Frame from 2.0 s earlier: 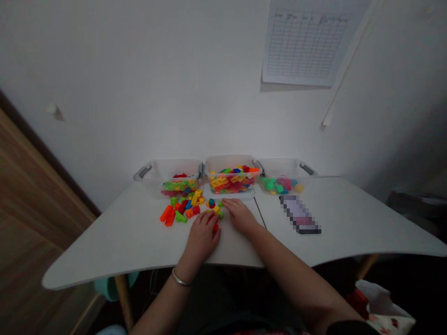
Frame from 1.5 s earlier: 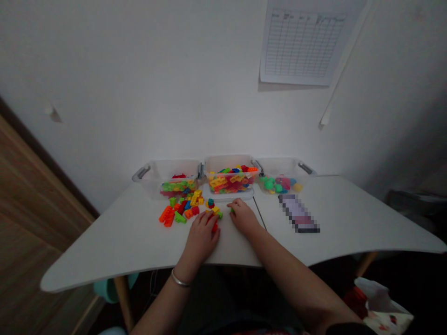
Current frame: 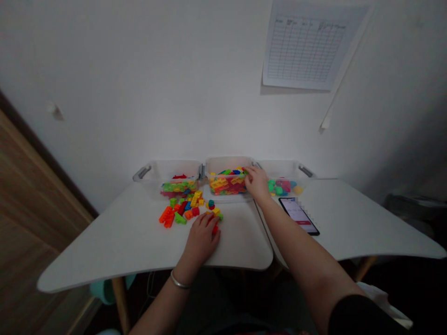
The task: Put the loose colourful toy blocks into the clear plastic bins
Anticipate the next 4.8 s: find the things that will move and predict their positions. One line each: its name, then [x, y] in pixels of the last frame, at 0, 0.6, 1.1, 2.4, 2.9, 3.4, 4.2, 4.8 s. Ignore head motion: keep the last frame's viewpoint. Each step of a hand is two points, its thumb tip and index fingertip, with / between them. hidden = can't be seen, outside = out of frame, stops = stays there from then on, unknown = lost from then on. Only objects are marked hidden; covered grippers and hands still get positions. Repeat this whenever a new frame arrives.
yellow block: [217, 211] [217, 211] [217, 211] [230, 209] [242, 174] [238, 175] hidden hidden
right hand: [247, 177]/[242, 170] [245, 185]/[247, 170] [226, 218]/[214, 210] [230, 212]/[226, 204] [242, 175]/[244, 171] [239, 179]/[237, 170] [223, 222]/[215, 212] [231, 217]/[223, 211]

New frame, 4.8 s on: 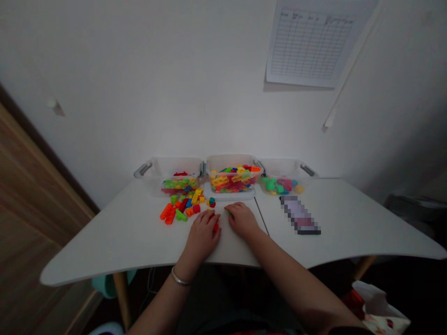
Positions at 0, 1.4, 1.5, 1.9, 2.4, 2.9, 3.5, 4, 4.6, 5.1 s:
lime green block: [228, 213] [241, 214] [242, 214] [239, 214] [235, 212] [233, 167] hidden hidden hidden hidden
small blue block: [212, 200] [212, 200] [212, 200] [212, 200] [212, 200] [212, 200] [212, 200] [212, 200] [219, 205] [227, 207]
right hand: [232, 215]/[224, 209] [242, 219]/[235, 205] [244, 218]/[239, 205] [244, 217]/[234, 205] [240, 213]/[233, 210] [234, 169]/[229, 162] [232, 185]/[225, 174] [227, 214]/[216, 201] [222, 209]/[215, 203] [228, 209]/[222, 201]

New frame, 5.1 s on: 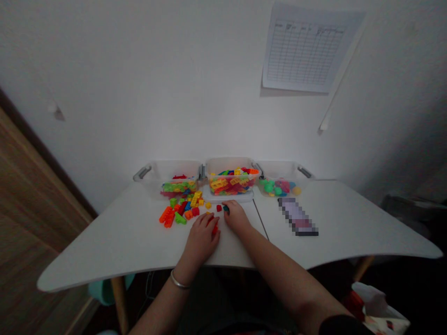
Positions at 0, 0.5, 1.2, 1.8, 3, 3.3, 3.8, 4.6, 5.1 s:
small blue block: [226, 209] [231, 210] [245, 169] hidden hidden hidden hidden hidden hidden
small dark red block: [219, 208] [219, 208] [219, 208] [219, 208] [222, 213] [223, 214] [230, 213] [231, 212] [245, 171]
right hand: [227, 212]/[221, 204] [229, 211]/[225, 204] [246, 173]/[240, 166] [243, 173]/[236, 168] [220, 219]/[212, 208] [225, 215]/[217, 212] [227, 213]/[227, 210] [229, 212]/[227, 213] [245, 174]/[241, 167]

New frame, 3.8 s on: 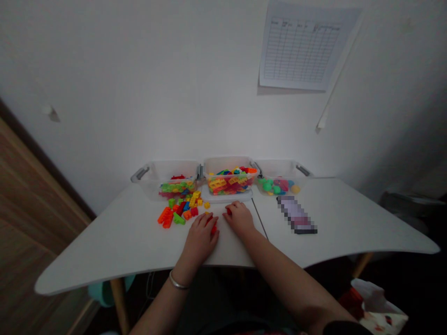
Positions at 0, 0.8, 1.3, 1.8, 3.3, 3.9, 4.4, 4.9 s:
small dark red block: [229, 212] [230, 212] [243, 170] hidden hidden hidden hidden hidden
small yellow block: [207, 205] [207, 205] [207, 205] [207, 205] hidden [227, 211] stops
right hand: [226, 213]/[226, 209] [228, 212]/[226, 213] [243, 173]/[239, 166] [243, 180]/[237, 166] [216, 214]/[208, 208] [228, 211]/[224, 211] [229, 213]/[223, 212] [226, 212]/[224, 204]

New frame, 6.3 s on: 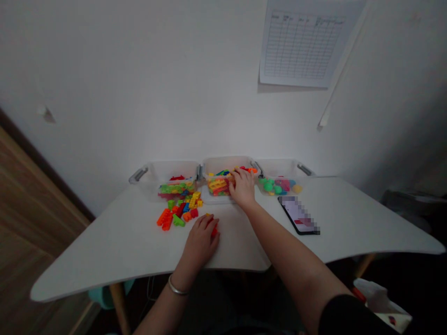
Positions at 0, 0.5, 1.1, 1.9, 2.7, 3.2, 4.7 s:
red block: hidden hidden [216, 222] [222, 215] stops
orange-red block: [214, 232] [214, 232] [214, 232] [214, 227] [219, 226] [222, 222] [222, 222]
left hand: [216, 232]/[219, 220] [215, 231]/[218, 218] [215, 232]/[215, 215] [207, 229]/[209, 214] [214, 231]/[218, 224] [210, 231]/[213, 219] [214, 229]/[215, 226]
right hand: [231, 182]/[230, 173] [228, 207]/[224, 189] [223, 223]/[215, 215] [228, 216]/[222, 213] [227, 218]/[221, 216] [229, 217]/[223, 209] [247, 183]/[242, 178]

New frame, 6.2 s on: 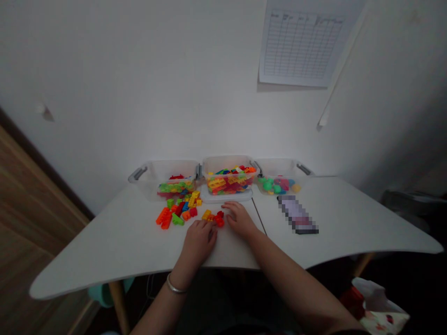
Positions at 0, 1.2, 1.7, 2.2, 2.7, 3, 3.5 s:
red block: [220, 215] [224, 214] [231, 208] [231, 168] hidden hidden hidden
right hand: [229, 217]/[220, 208] [228, 216]/[222, 215] [231, 211]/[226, 204] [233, 171]/[225, 167] [223, 187]/[218, 172] [223, 208]/[215, 198] [221, 221]/[218, 214]

